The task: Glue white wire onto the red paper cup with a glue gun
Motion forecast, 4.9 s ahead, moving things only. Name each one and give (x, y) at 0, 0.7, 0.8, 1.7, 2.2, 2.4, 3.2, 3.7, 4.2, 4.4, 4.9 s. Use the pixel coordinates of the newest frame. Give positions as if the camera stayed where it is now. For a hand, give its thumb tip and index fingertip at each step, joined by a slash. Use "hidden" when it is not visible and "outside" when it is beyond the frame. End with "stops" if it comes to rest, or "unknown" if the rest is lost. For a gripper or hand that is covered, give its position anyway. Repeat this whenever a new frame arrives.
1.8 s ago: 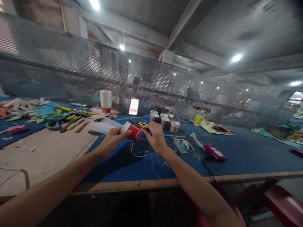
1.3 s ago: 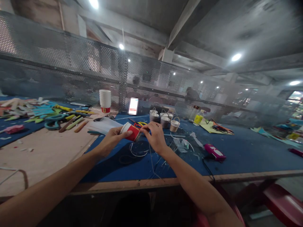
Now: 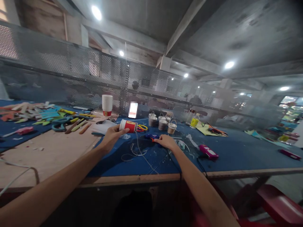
blue glue gun: (152, 136) (155, 120) (153, 119) (146, 133) stops
right hand: (154, 140)/(159, 143) (154, 124)/(153, 126) (151, 125)/(152, 127) (143, 138)/(145, 136) (143, 139)/(146, 138) stops

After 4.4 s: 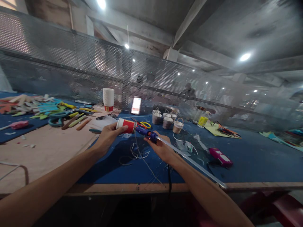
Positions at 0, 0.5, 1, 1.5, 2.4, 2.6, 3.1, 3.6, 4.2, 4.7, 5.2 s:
blue glue gun: (148, 134) (149, 133) (149, 133) (150, 133) (151, 131) (151, 132) (150, 133) (159, 127) (160, 132) (155, 135) hidden
right hand: (145, 139)/(150, 139) (146, 139)/(150, 138) (147, 138)/(151, 137) (147, 138)/(151, 137) (148, 136)/(151, 135) (148, 136)/(151, 134) (146, 138)/(150, 136) (155, 129)/(156, 134) (156, 133)/(158, 137) (156, 136)/(163, 143) (138, 133)/(139, 135)

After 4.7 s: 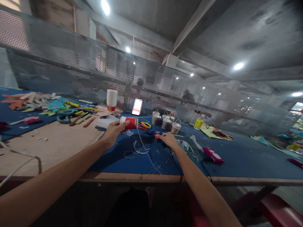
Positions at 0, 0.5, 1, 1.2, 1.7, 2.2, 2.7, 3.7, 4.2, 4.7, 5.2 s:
red paper cup: (129, 123) (130, 122) (134, 126) (135, 127) (136, 129) (137, 129) (137, 129) (137, 130) stops
white wire: (145, 150) (143, 148) (153, 152) stops
left hand: (131, 122)/(130, 122) (132, 121)/(132, 121) (136, 126)/(136, 127) (137, 127)/(137, 129) (138, 129)/(136, 133) (138, 129)/(135, 133) (138, 129)/(135, 132) (138, 129)/(136, 132) (138, 131)/(140, 130) (140, 133)/(139, 134) (140, 133)/(139, 133)
right hand: (156, 135)/(162, 141) (141, 131)/(141, 133) (145, 128)/(144, 130) (146, 126)/(145, 129) (146, 126)/(147, 128) (146, 126)/(147, 128) (147, 126)/(147, 128) (145, 127)/(146, 130) stops

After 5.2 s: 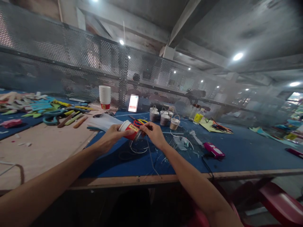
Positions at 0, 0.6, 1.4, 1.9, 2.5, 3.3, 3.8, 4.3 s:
red paper cup: (130, 130) (129, 129) (127, 123) (126, 122) stops
white wire: (150, 154) (149, 154) (143, 151) (143, 150) stops
blue glue gun: hidden hidden (152, 134) (159, 117) (153, 123) (148, 128) stops
left hand: (135, 132)/(135, 132) (134, 130)/(134, 130) (131, 127)/(131, 123) unknown
right hand: (141, 126)/(142, 129) (141, 126)/(141, 129) (154, 136)/(160, 137) (160, 120)/(159, 125) (148, 129)/(149, 131) (146, 133)/(148, 129) stops

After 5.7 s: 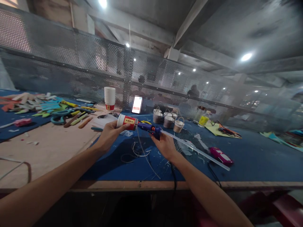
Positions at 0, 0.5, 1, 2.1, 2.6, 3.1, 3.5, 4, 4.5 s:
blue glue gun: (151, 129) (152, 129) (152, 129) (153, 128) (152, 128) (152, 130) (156, 126) (160, 127) (156, 134)
right hand: (150, 135)/(153, 132) (151, 135)/(153, 132) (151, 134)/(153, 132) (152, 133)/(155, 130) (152, 134)/(154, 132) (151, 135)/(152, 132) (152, 131)/(153, 135) (158, 129)/(161, 136) (159, 136)/(163, 138)

